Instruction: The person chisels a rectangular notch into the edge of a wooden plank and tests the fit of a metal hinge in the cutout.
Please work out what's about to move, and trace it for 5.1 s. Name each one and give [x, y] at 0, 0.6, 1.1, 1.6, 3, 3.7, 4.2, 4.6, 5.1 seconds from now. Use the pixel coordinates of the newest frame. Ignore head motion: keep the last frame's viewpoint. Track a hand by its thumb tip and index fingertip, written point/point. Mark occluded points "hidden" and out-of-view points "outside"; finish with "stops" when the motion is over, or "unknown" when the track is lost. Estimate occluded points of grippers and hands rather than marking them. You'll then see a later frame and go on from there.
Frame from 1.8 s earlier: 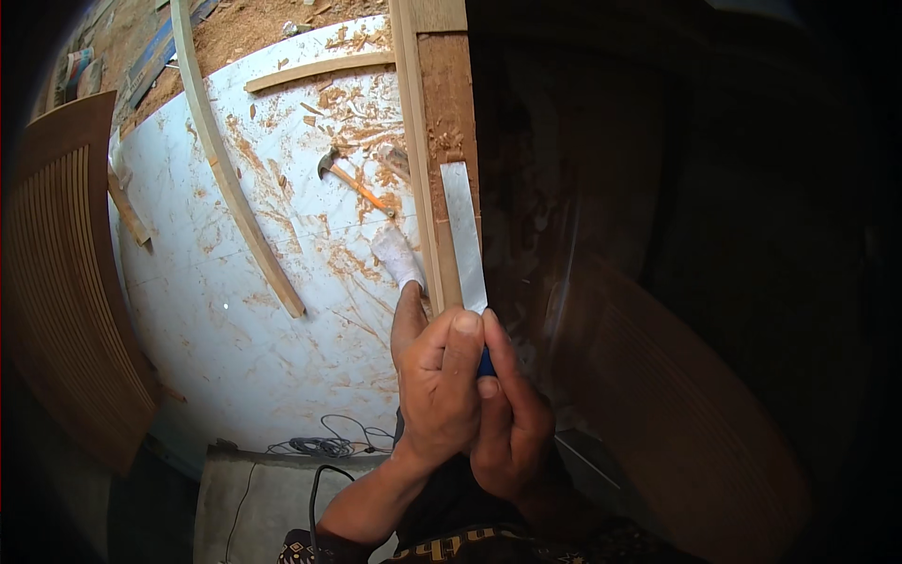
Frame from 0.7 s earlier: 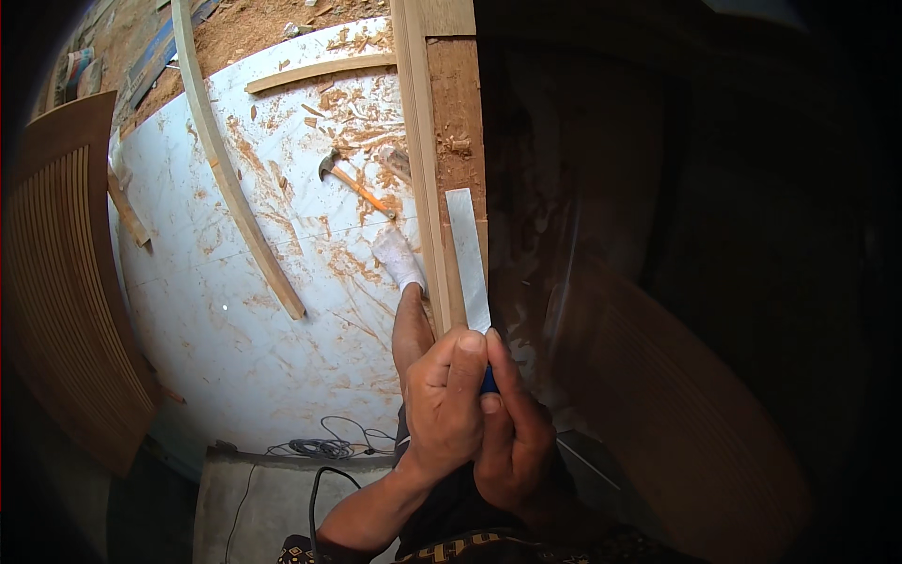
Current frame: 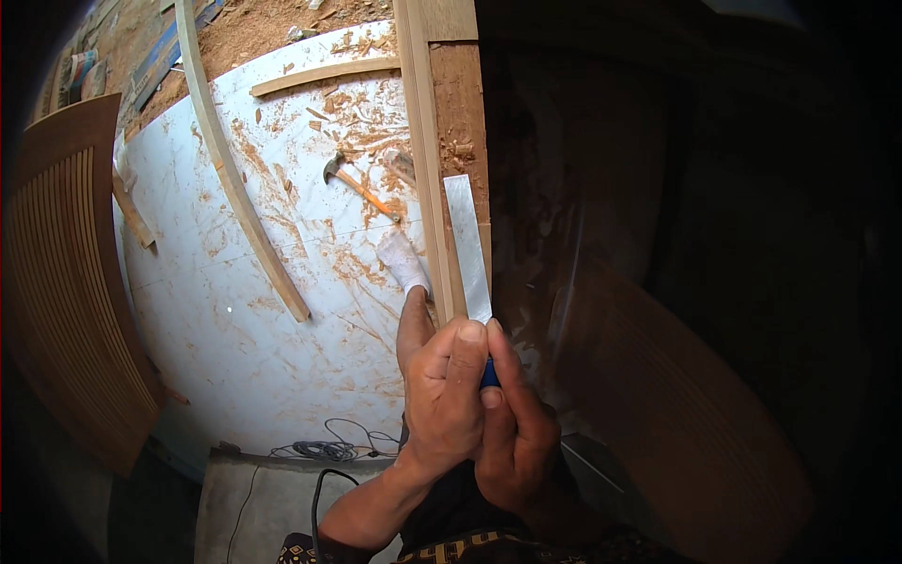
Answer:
blue-handled wood chisel: [479, 313] [477, 296] [473, 285] [474, 277] [466, 266] [473, 256] [478, 278] [473, 249] [475, 254]
left hand: [467, 324]/[487, 368] [467, 315]/[488, 361] [464, 307]/[485, 357] [463, 300]/[485, 350] [460, 273]/[489, 322] [461, 264]/[493, 316] [467, 277]/[494, 330] [461, 265]/[495, 313] [465, 272]/[496, 321]

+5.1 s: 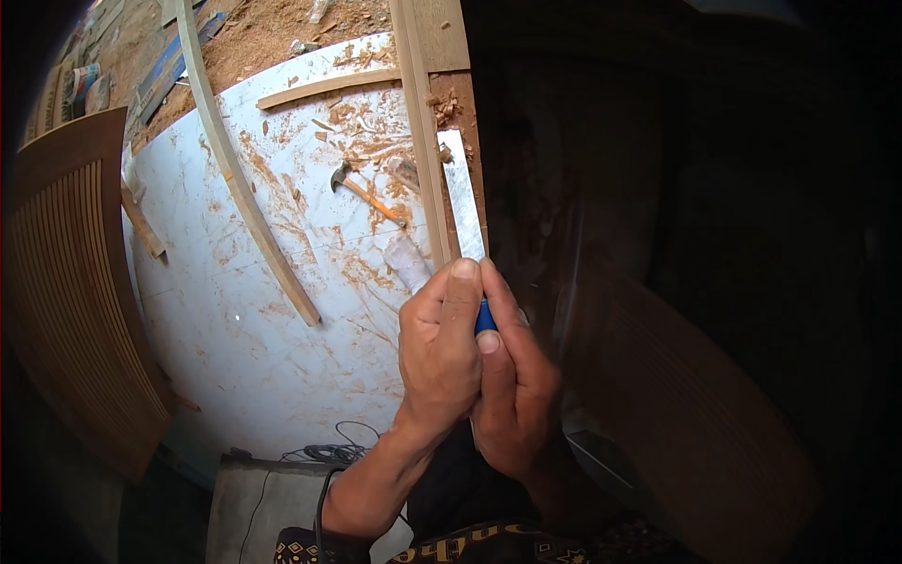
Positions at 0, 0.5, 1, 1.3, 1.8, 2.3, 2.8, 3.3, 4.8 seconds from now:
blue-handled wood chisel: [474, 254] [474, 249] [478, 250] [472, 244] [472, 226] [470, 234] [475, 234] [467, 224] [471, 182]
left hand: [465, 270]/[494, 312] [463, 252]/[488, 299] [463, 252]/[494, 299] [462, 243]/[497, 288] [461, 223]/[491, 277] [463, 240]/[495, 291] [464, 241]/[492, 292] [460, 228]/[490, 279] [467, 211]/[484, 256]
right hand: [495, 338]/[485, 274] [495, 333]/[486, 268] [499, 332]/[488, 268] [498, 327]/[488, 263] [497, 309]/[485, 243] [497, 321]/[486, 256] [500, 318]/[491, 253] [492, 312]/[485, 240] [489, 276]/[479, 209]

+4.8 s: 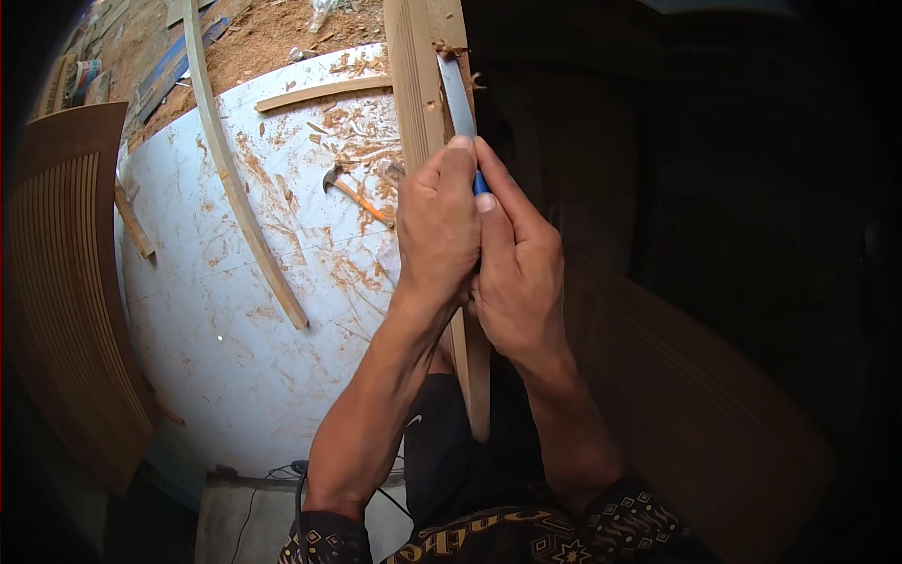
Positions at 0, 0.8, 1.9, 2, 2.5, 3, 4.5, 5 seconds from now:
blue-handled wood chisel: [467, 134] [452, 133] [546, 175] [549, 182] [497, 242] [476, 273] [480, 242] [481, 240]
left hand: [464, 155]/[478, 201] [450, 135]/[470, 183] [445, 123]/[387, 116] [461, 122]/[416, 123] [345, 193]/[348, 211] [474, 281]/[486, 286] [474, 251]/[490, 294] [475, 247]/[494, 291]
right hand: [485, 207]/[472, 159] [472, 195]/[459, 153] [565, 210]/[553, 176] [562, 221]/[551, 184] [520, 293]/[506, 245] [499, 330]/[484, 288] [509, 304]/[494, 259] [510, 305]/[494, 258]

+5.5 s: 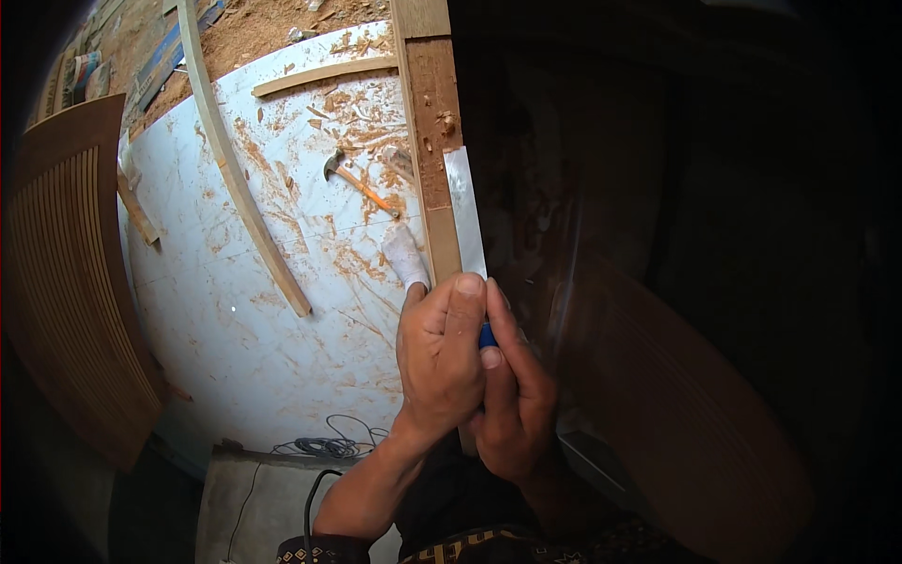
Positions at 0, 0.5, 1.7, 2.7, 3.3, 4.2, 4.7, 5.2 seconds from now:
blue-handled wood chisel: [475, 271] [473, 254] [470, 230] [466, 195] [481, 219] [476, 195] [473, 185] [591, 221]
left hand: [465, 284]/[482, 332] [461, 245]/[485, 299] [464, 232]/[488, 290] [460, 214]/[488, 274] [467, 216]/[497, 270] [467, 195]/[501, 256] [463, 176]/[496, 241] [466, 153]/[387, 100]
right hand: [497, 357]/[490, 295] [495, 329]/[484, 264] [500, 331]/[490, 263] [497, 305]/[485, 235] [504, 301]/[495, 232] [503, 293]/[493, 220] [501, 270]/[489, 200] [592, 257]/[584, 225]

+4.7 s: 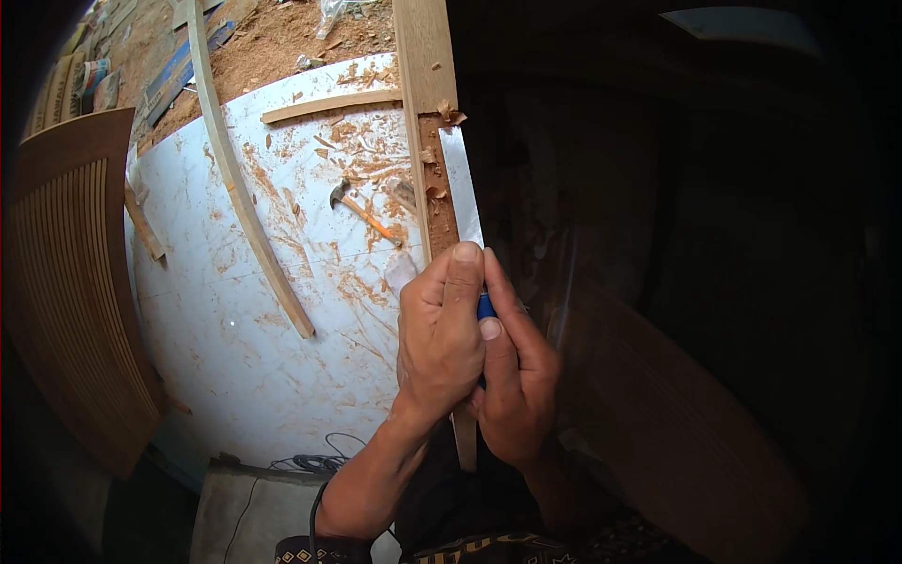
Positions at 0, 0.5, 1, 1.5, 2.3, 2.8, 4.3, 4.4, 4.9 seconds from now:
blue-handled wood chisel: [472, 241] [576, 261] [565, 257] [569, 225] [516, 207] [575, 233] [536, 120] [535, 126] [548, 131]
metal butt hinge: hidden hidden hidden hidden [498, 212] [536, 233] [470, 179] [468, 182] [482, 173]
left hand: [464, 235]/[490, 288] [466, 208]/[397, 160] [411, 143]/[343, 110] [393, 237]/[369, 209] [299, 302]/[254, 262] [341, 262]/[332, 233] [451, 251]/[432, 231] [454, 257]/[432, 234] [445, 111]/[423, 111]
right hand: [495, 315]/[485, 252] [575, 295]/[570, 263] [546, 266]/[552, 262] [540, 229]/[546, 228] [496, 221]/[514, 219] [526, 233]/[548, 231] [443, 137]/[500, 143] [442, 136]/[501, 147] [454, 150]/[518, 152]

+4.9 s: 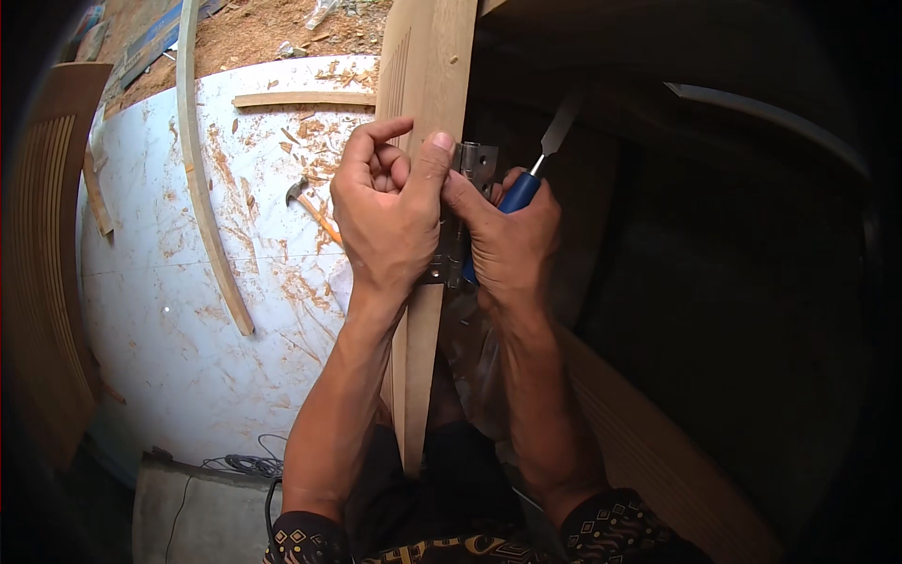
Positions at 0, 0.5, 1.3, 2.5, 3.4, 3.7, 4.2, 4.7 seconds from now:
blue-handled wood chisel: [533, 173] [531, 176] [525, 174] [556, 214] [482, 234] [471, 238] [553, 283] [502, 252]
metal butt hinge: [465, 204] [452, 218] [452, 218] [494, 223] [466, 239] [449, 240] hidden hidden
left hand: [444, 140]/[416, 132] [448, 127]/[414, 117] [439, 130]/[412, 132] [374, 279]/[377, 246] [294, 292]/[290, 280] [306, 314]/[290, 297] [358, 356]/[332, 305] [405, 327]/[399, 293]
right hand: [441, 177]/[500, 188] [435, 165]/[494, 184] [434, 170]/[489, 187] [499, 189]/[524, 198] [458, 239]/[475, 239] [454, 241]/[471, 235] [512, 290]/[531, 291] [427, 280]/[477, 266]

